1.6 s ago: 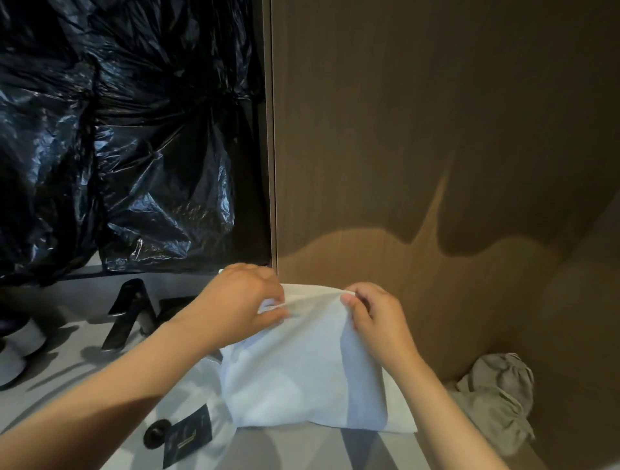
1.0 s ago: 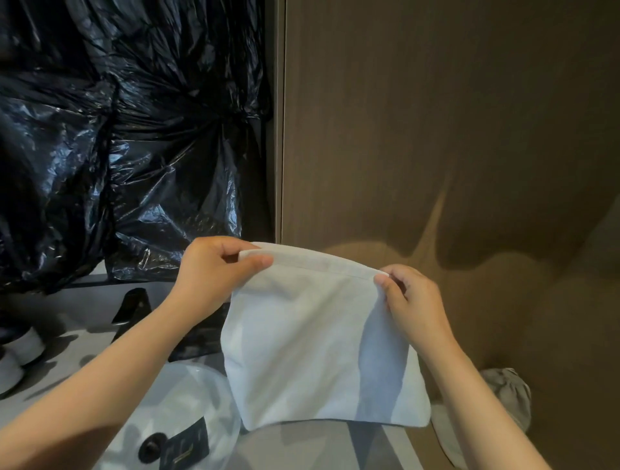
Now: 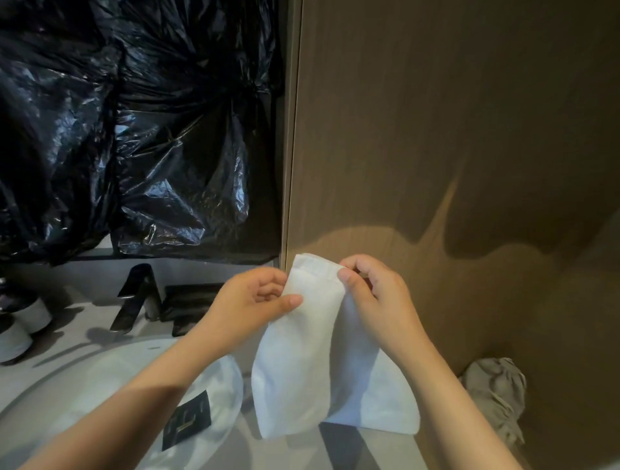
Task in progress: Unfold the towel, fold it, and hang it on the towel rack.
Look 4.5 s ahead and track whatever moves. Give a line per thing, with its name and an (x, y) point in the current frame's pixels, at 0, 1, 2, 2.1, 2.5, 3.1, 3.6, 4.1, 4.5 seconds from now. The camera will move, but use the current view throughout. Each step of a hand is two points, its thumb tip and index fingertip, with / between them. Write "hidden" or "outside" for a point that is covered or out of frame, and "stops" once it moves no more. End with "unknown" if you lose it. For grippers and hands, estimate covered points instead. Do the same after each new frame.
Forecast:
white hand towel: (325, 357) (354, 350) (341, 387) (340, 392) (341, 382) (352, 387) (353, 386) (350, 353) (325, 274)
left hand: (302, 297)/(298, 287) (325, 351)/(318, 350) (285, 393)/(270, 407) (280, 410)/(270, 422) (269, 404)/(259, 412) (274, 417)/(283, 438) (272, 414)/(280, 418) (282, 359)/(268, 371) (261, 188)/(251, 198)
right hand: (338, 270)/(334, 280) (391, 249)/(387, 265) (363, 289)/(362, 302) (361, 296)/(360, 306) (373, 291)/(370, 304) (397, 299)/(391, 311) (404, 300)/(397, 310) (420, 261)/(408, 272) (472, 182)/(447, 200)

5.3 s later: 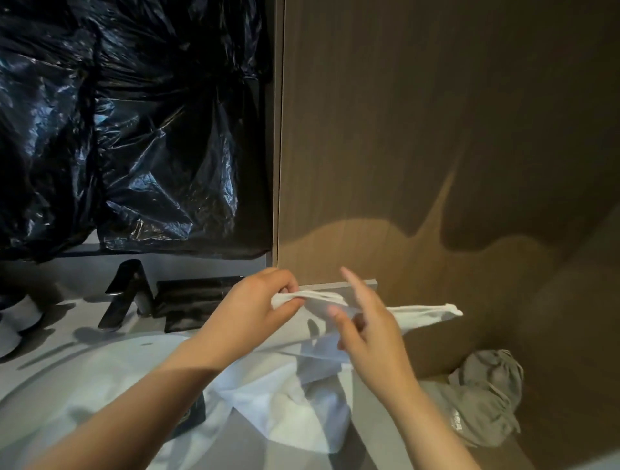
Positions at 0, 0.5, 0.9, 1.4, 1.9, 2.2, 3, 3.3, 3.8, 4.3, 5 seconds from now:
white hand towel: (305, 368) (304, 365) (294, 369) (287, 360) (286, 361) (282, 358) (290, 364) (291, 362) (288, 365) (295, 366) (299, 309)
left hand: (302, 299)/(295, 299) (273, 323)/(267, 332) (273, 327)/(266, 343) (239, 280)/(245, 282) (277, 318)/(268, 295) (235, 287)/(233, 287) (288, 307)/(289, 303) (283, 306)/(285, 303) (280, 316)/(277, 312) (280, 374)/(273, 376) (202, 253)/(184, 277)
right hand: (327, 306)/(337, 268) (347, 304)/(345, 309) (334, 311)/(333, 311) (342, 298)/(338, 305) (317, 290)/(321, 302) (353, 299)/(355, 307) (379, 298)/(378, 287) (367, 305)/(364, 305) (362, 285)/(362, 281) (361, 258)/(363, 254) (403, 198)/(401, 192)

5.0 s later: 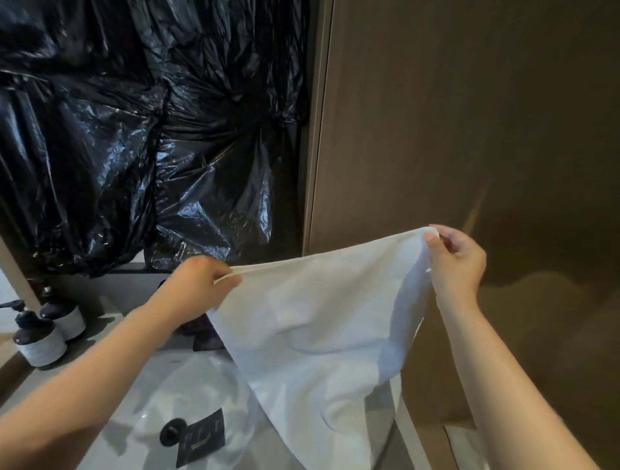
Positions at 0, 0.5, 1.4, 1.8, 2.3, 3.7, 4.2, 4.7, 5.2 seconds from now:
white hand towel: (327, 334) (340, 269) (367, 280) (375, 273) (366, 277) (328, 329) (320, 348) (320, 353) (318, 348)
left hand: (240, 276)/(225, 297) (250, 144)/(235, 148) (305, 201)/(301, 192) (331, 223)/(324, 234) (274, 188)/(271, 200) (316, 223)/(316, 231) (320, 260)/(330, 254) (320, 268)/(331, 260) (322, 266)/(328, 256)
right hand: (429, 232)/(426, 227) (499, 155)/(499, 149) (428, 119)/(416, 111) (472, 114)/(460, 104) (533, 137)/(522, 127) (392, 230)/(391, 224) (361, 257)/(349, 242) (341, 263)/(347, 269) (333, 254)/(337, 260)

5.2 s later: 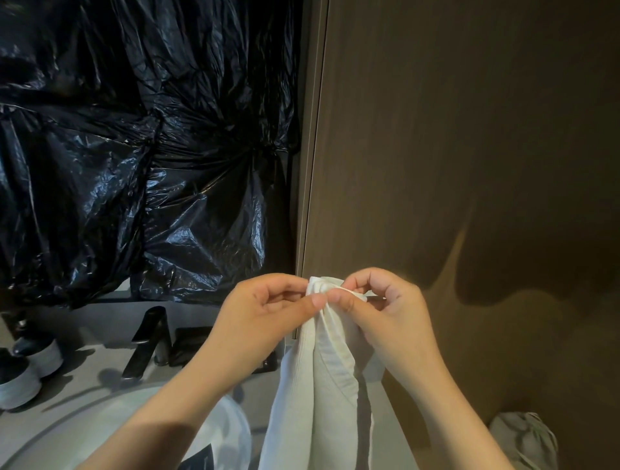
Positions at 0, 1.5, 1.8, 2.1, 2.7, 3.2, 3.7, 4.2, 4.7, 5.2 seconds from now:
white hand towel: (320, 388) (317, 335) (335, 336) (337, 339) (304, 350) (292, 363) (289, 383) outside outside outside
left hand: (322, 302)/(326, 290) (258, 215)/(265, 207) (275, 224)/(280, 214) (312, 237)/(316, 227) (321, 253)/(321, 240) (270, 268)/(276, 268) (262, 292)/(271, 301) (397, 433)/(384, 440) outside/(449, 465) (437, 458)/(433, 450)
right hand: (332, 289)/(335, 294) (378, 266)/(379, 279) (402, 245)/(411, 250) (423, 262)/(439, 250) (339, 260)/(361, 279) (299, 254)/(322, 272) (338, 258)/(360, 297) (460, 447)/outside outside outside

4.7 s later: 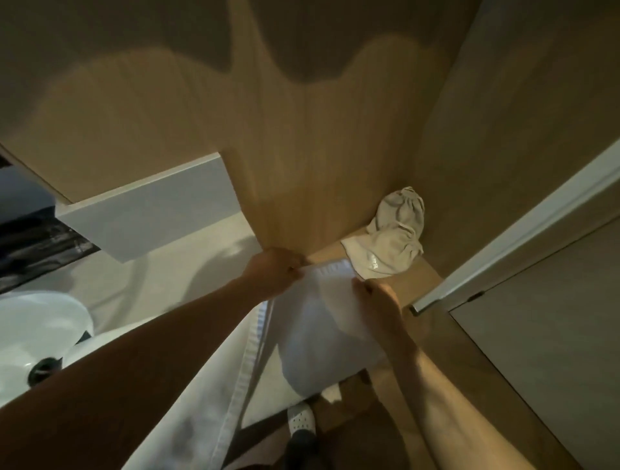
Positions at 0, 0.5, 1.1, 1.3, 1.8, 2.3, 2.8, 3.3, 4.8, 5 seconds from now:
white hand towel: (281, 354) (258, 360) (204, 370) (204, 370) (194, 379) (205, 358) (187, 339) (184, 339) (148, 333) (150, 335)
left hand: (303, 267)/(303, 262) (278, 265)/(276, 259) (101, 373)/(102, 368) (58, 402)/(61, 391) (69, 408)/(64, 387) (84, 393)/(98, 377) (71, 403)/(97, 381) (87, 409)/(70, 405) (51, 422)/(35, 460) (57, 422)/(37, 459)
right hand: (372, 272)/(366, 292) (348, 277)/(346, 273) (193, 365)/(198, 383) (141, 391)/(146, 393) (162, 405)/(221, 347) (174, 369)/(220, 318) (179, 349)/(229, 309) (185, 356)/(234, 317) (108, 338)/(112, 318) (116, 343)/(116, 321)

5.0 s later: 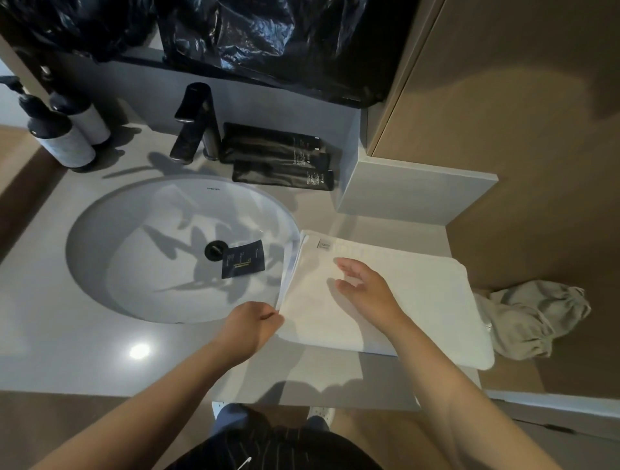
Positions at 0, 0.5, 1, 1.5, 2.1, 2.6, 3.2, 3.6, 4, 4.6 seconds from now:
white hand towel: (381, 298) (383, 299) (381, 296) (383, 302) (389, 304) (381, 303) (410, 320) (430, 320) (455, 305) outside
left hand: (280, 313)/(263, 333) (286, 317)/(262, 343) (290, 305)/(280, 331) (284, 313)/(276, 328) (334, 303)/(327, 269) (405, 285)/(396, 267) (486, 299)/(474, 282) (490, 284)/(465, 264) (532, 252)/(505, 254) outside
right hand: (335, 281)/(335, 261) (336, 242)/(337, 244) (328, 239)/(321, 245) (315, 246)/(317, 246) (357, 261)/(357, 242) (486, 319)/(481, 312) (501, 353)/(485, 363) (527, 350)/(522, 354) (578, 354)/(566, 372) unknown

